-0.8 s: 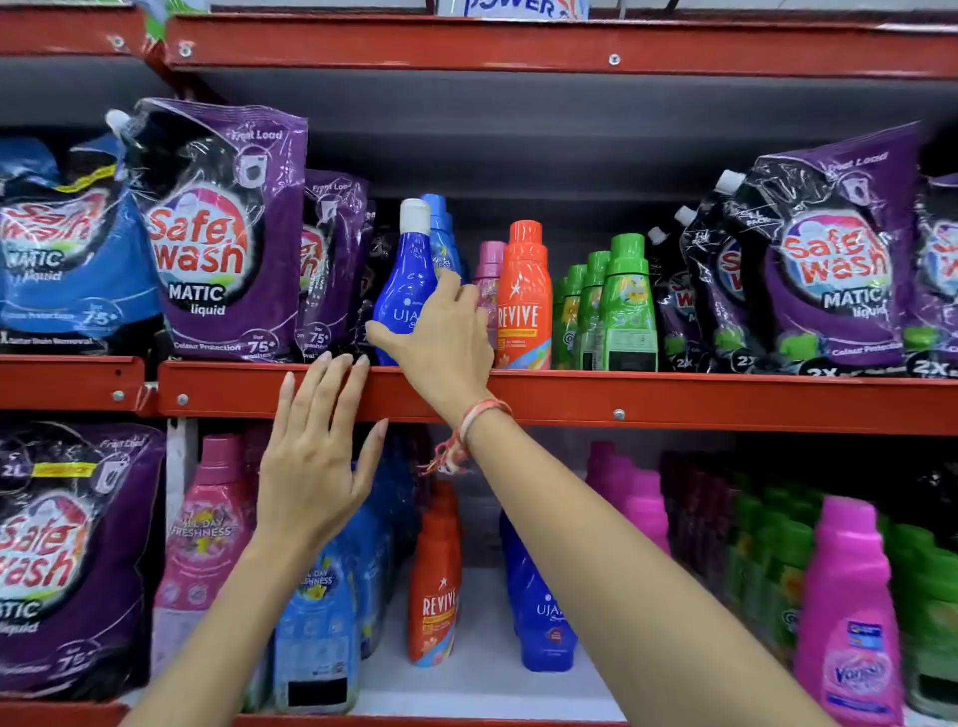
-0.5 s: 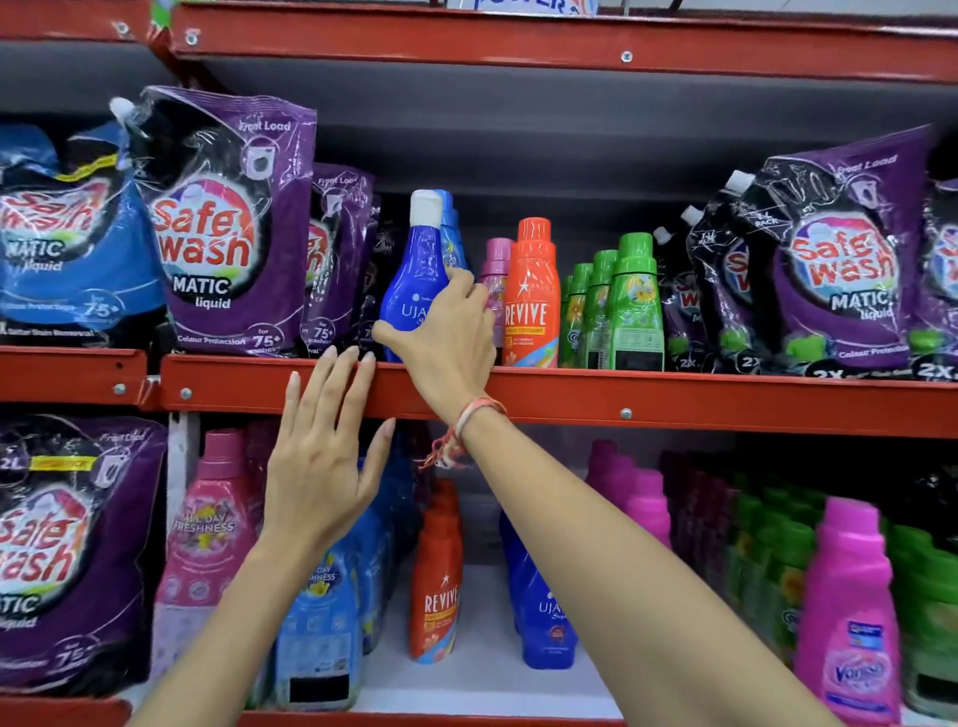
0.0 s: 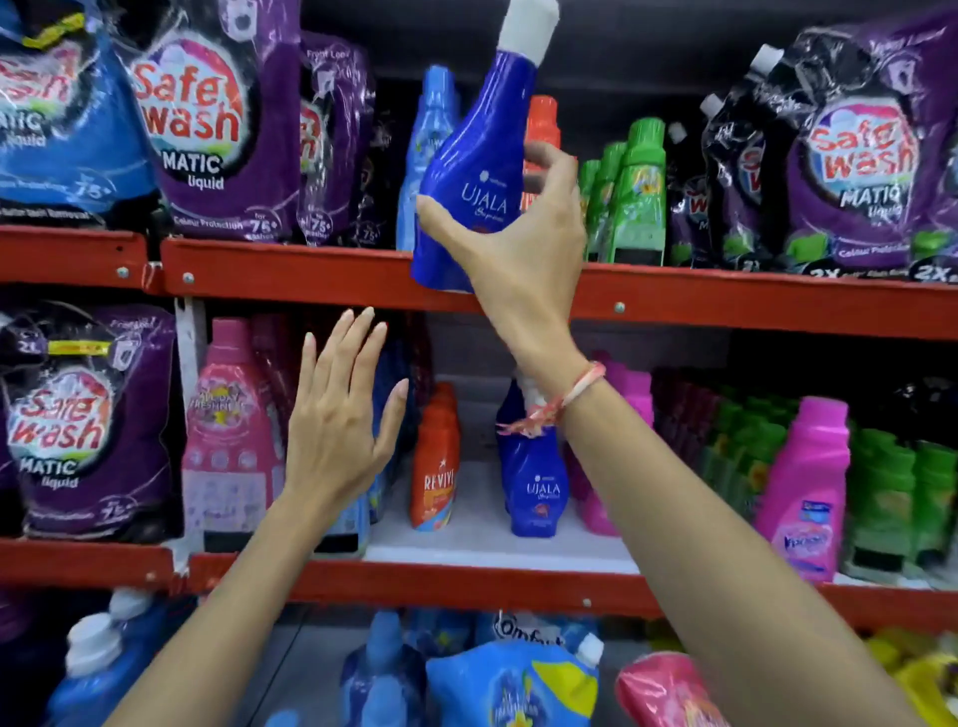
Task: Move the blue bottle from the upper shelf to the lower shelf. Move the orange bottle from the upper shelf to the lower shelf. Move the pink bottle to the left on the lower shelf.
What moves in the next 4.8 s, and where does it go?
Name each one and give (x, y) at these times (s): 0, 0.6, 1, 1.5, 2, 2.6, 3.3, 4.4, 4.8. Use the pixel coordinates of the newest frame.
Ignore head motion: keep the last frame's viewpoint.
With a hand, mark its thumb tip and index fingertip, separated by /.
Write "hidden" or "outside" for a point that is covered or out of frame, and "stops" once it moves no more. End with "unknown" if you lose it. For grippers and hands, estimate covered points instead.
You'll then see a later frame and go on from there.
dark blue Ujala bottle with white cap: (482, 162) (548, 443) (554, 483) (554, 490) stops
orange Revive bottle: (540, 147) (540, 147) (540, 147) (540, 147) (540, 147) (535, 172) (587, 188) (465, 491) (477, 497)
left hand: (398, 376)/(373, 322) (431, 535)/(423, 499) (421, 553)/(413, 549) (421, 554)/(422, 547) (423, 554)/(423, 549) (424, 553)/(424, 553) (422, 551)/(419, 557) stops
right hand: (420, 196)/(521, 149) (504, 471)/(569, 409) (519, 517)/(576, 463) (517, 527)/(577, 472) (549, 320)/(564, 292) (509, 212)/(550, 215) (534, 233)/(564, 235) (441, 519)/(478, 500) (533, 514)/(540, 510)

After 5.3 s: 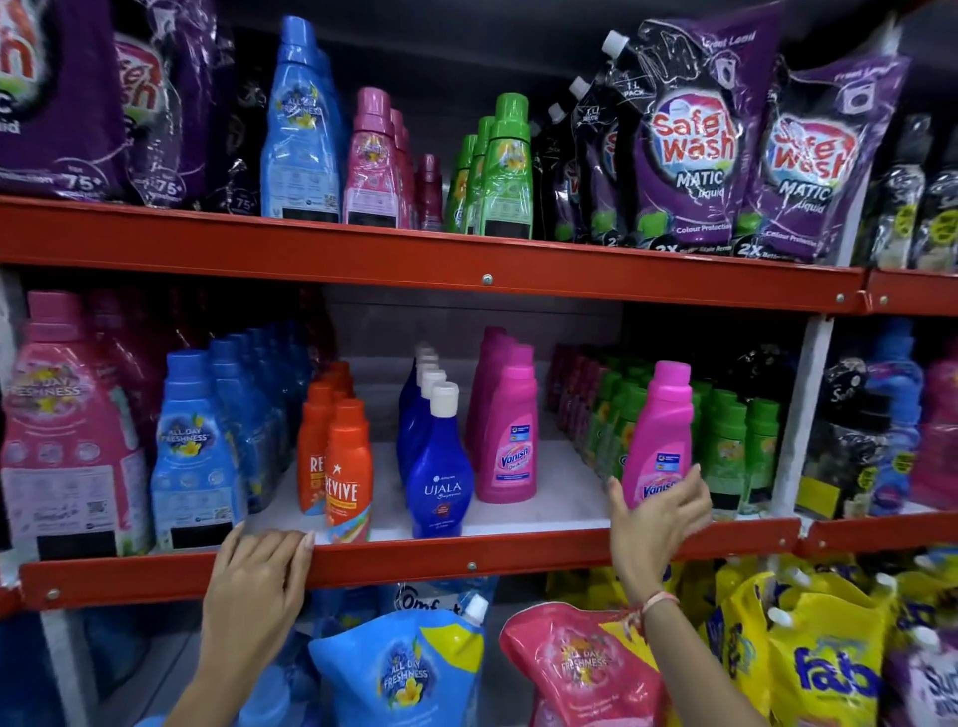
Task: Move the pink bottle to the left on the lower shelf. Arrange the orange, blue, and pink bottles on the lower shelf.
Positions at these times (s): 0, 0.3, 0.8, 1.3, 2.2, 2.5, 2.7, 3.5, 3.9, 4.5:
orange Revive bottle: (349, 474) (349, 474) (349, 474) (349, 474) (331, 479) stops
pink Vanish bottle: (659, 442) (644, 438) (534, 445) stops
left hand: (305, 538)/(300, 549) (312, 539)/(298, 553) (323, 547)/(316, 551) (322, 538)/(319, 552) (264, 452)/(331, 473) (258, 457)/(320, 479) (262, 457)/(322, 485) (394, 446)/(420, 470) (393, 445)/(418, 469) (530, 470)/(519, 472)
right hand: (610, 483)/(691, 473) (605, 480)/(677, 470) (501, 482)/(565, 449) (503, 490)/(557, 449) (368, 458)/(355, 493) (364, 467)/(354, 494) (357, 470)/(342, 493) (476, 468)/(465, 478) (473, 469)/(466, 486) (556, 455)/(546, 473)

